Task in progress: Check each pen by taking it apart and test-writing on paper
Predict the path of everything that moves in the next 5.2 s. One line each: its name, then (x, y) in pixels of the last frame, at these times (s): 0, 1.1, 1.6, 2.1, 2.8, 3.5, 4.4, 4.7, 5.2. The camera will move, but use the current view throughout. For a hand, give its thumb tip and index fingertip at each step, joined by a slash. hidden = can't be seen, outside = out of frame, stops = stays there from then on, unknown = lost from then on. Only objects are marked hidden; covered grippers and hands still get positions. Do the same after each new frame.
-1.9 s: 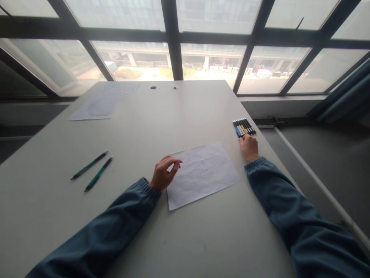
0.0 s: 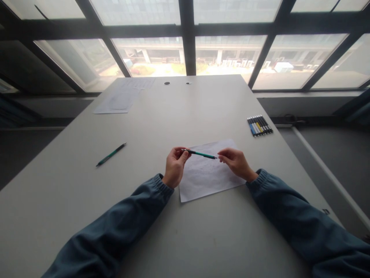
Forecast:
left hand: (188, 151)/(185, 150) (192, 156)/(192, 154) (191, 156)/(192, 154) (191, 156)/(191, 155) (191, 155)/(190, 155) (191, 155)/(191, 156) (191, 155)/(190, 158) stops

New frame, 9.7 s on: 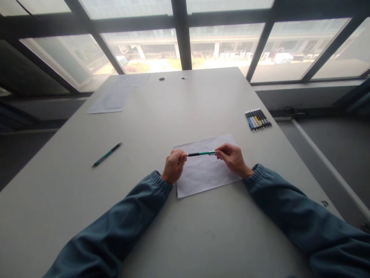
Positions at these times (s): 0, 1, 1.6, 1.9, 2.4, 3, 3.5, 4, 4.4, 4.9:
green and black pen: (202, 154) (204, 152) (203, 152) (204, 152) (204, 153) (208, 150) (212, 141) (209, 147) stops
thin pen refill: hidden hidden hidden hidden hidden (192, 152) (197, 151) (202, 159) (204, 156) (205, 157)
left hand: (186, 155)/(184, 164) (191, 156)/(190, 153) (192, 157)/(190, 151) (190, 156)/(189, 155) (187, 154)/(188, 160) (190, 154)/(190, 154) (190, 154)/(190, 155) (194, 160)/(195, 160) (193, 159)/(194, 158) (191, 157)/(189, 155)
right hand: (216, 152)/(216, 152) (217, 150)/(218, 150) (217, 150)/(218, 151) (217, 150)/(218, 151) (217, 150)/(218, 151) (222, 147)/(222, 147) (223, 143)/(225, 142) (218, 150)/(217, 148) (214, 156)/(214, 158) (216, 155)/(216, 157)

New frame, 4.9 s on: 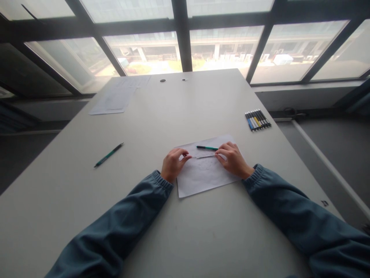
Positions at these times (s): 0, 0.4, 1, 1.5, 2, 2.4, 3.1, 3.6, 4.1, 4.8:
left hand: (192, 157)/(189, 155) (190, 156)/(191, 155) (186, 152)/(189, 150) (193, 160)/(193, 159) (192, 157)/(192, 157) (192, 157)/(192, 157) (196, 161)/(196, 153) (188, 156)/(188, 156) (195, 159)/(194, 156) (196, 162)/(196, 159)
right hand: (216, 155)/(216, 157) (216, 154)/(217, 157) (216, 154)/(215, 155) (215, 156)/(215, 158) (215, 154)/(216, 158) (215, 155)/(215, 158) (213, 159)/(210, 162) (217, 153)/(214, 155) (215, 155)/(212, 158) (214, 158)/(211, 161)

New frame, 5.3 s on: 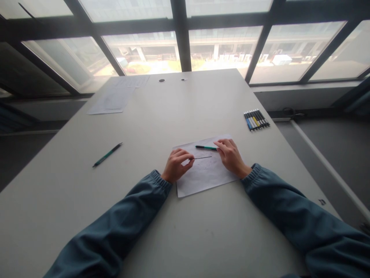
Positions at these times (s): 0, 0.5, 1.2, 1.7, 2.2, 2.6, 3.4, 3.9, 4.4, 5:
green and black pen: (207, 148) (210, 149) (215, 143) (215, 143) (211, 148) (205, 153) (203, 156) stops
thin pen refill: (202, 158) (194, 152) (192, 146) (192, 146) (194, 151) hidden hidden hidden hidden hidden
left hand: (194, 159)/(194, 160) (189, 155)/(189, 155) (185, 150)/(185, 152) (185, 151)/(185, 152) (188, 153)/(189, 153) (193, 158)/(193, 157) (194, 159)/(193, 157) (194, 161)/(194, 156) (187, 154)/(187, 161) (191, 156)/(189, 161)
right hand: (218, 149)/(212, 145) (218, 151)/(217, 151) (224, 145)/(219, 145) (224, 145)/(219, 144) (222, 147)/(216, 147) (216, 153)/(211, 153) (214, 156)/(209, 155) stops

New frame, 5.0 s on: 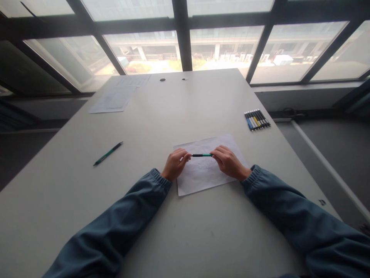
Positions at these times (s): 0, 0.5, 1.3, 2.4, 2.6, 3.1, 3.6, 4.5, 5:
green and black pen: (203, 155) (204, 155) (206, 157) (230, 146) (228, 140) (226, 152) (227, 151) (229, 151) (210, 156)
white sheet of paper: (208, 164) (208, 164) (208, 164) (211, 166) (213, 169) stops
left hand: (191, 155)/(190, 161) (192, 156)/(191, 159) (194, 159)/(194, 157) (193, 159)/(196, 154) (198, 166)/(200, 158) (199, 168)/(201, 155) (199, 168)/(201, 156) (199, 165)/(200, 153) (196, 160)/(196, 158)
right hand: (214, 156)/(209, 157) (214, 156)/(209, 157) (215, 154)/(210, 152) (240, 131)/(227, 138) (234, 134)/(226, 139) (214, 149)/(215, 152) (216, 149)/(218, 152) (216, 149)/(217, 150) (218, 150)/(210, 153)

